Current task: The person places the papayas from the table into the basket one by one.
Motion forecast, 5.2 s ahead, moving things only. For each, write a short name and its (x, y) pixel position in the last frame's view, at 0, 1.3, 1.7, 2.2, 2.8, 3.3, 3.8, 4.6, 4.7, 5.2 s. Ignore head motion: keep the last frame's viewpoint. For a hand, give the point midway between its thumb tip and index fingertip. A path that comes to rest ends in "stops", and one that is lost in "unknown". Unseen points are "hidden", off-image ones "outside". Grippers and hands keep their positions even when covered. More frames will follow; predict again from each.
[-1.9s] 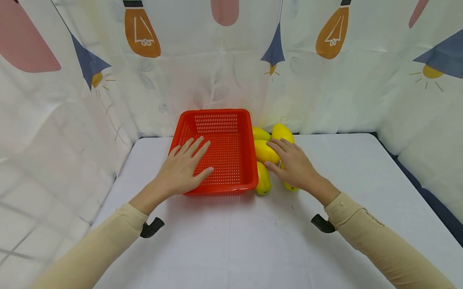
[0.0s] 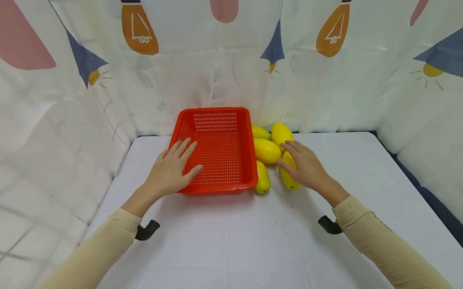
left hand: (190, 156) (174, 149) (170, 149) (167, 150) (163, 151) (162, 153) (162, 156) stops
right hand: (273, 155) (284, 156) (286, 155) (289, 154) stops

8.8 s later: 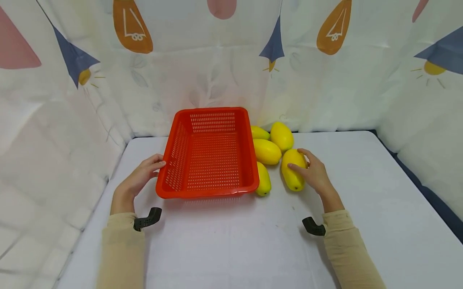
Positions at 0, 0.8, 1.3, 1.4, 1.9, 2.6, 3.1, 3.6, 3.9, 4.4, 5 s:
long yellow papaya: (294, 170) (294, 170) (294, 165) (293, 165) (292, 161) (288, 161) (284, 163) (280, 164) (279, 164) (278, 163) (270, 162)
right hand: (289, 156) (290, 155) (290, 151) (289, 151) (290, 148) (286, 147) (283, 147) (279, 149) (278, 149) (278, 149) (270, 147)

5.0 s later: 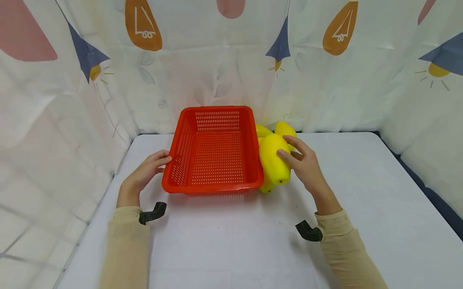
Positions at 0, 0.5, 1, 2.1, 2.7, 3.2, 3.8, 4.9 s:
long yellow papaya: (275, 159) (269, 158) (263, 157) (252, 156) (250, 157) (250, 157) (249, 157) (204, 173)
right hand: (275, 144) (269, 143) (263, 141) (249, 141) (246, 141) (245, 141) (244, 141) (255, 139)

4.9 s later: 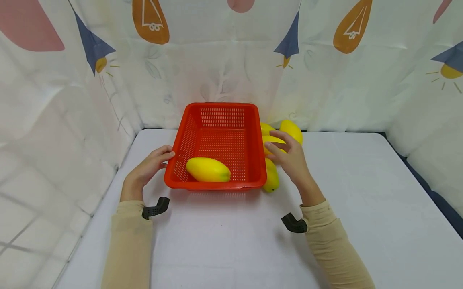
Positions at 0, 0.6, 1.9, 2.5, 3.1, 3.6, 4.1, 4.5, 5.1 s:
right hand: (262, 137) (279, 137) (293, 137) (289, 142) (284, 147) (279, 151) (273, 157) (268, 160) (263, 165)

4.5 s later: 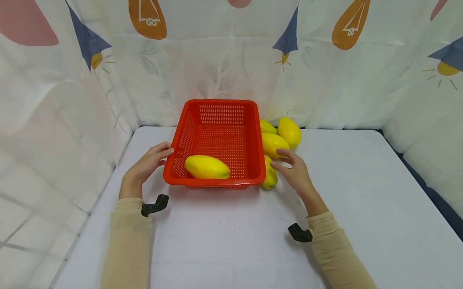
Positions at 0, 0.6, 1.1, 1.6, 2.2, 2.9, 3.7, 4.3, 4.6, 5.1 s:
greenish-yellow papaya: (270, 173) (270, 173) (269, 173) (270, 171) (271, 168) (272, 165) (274, 160) (276, 155) stops
right hand: (268, 157) (262, 163) (261, 164) (261, 163) (265, 161) (267, 157) (271, 153) (275, 148) (275, 146) (275, 145)

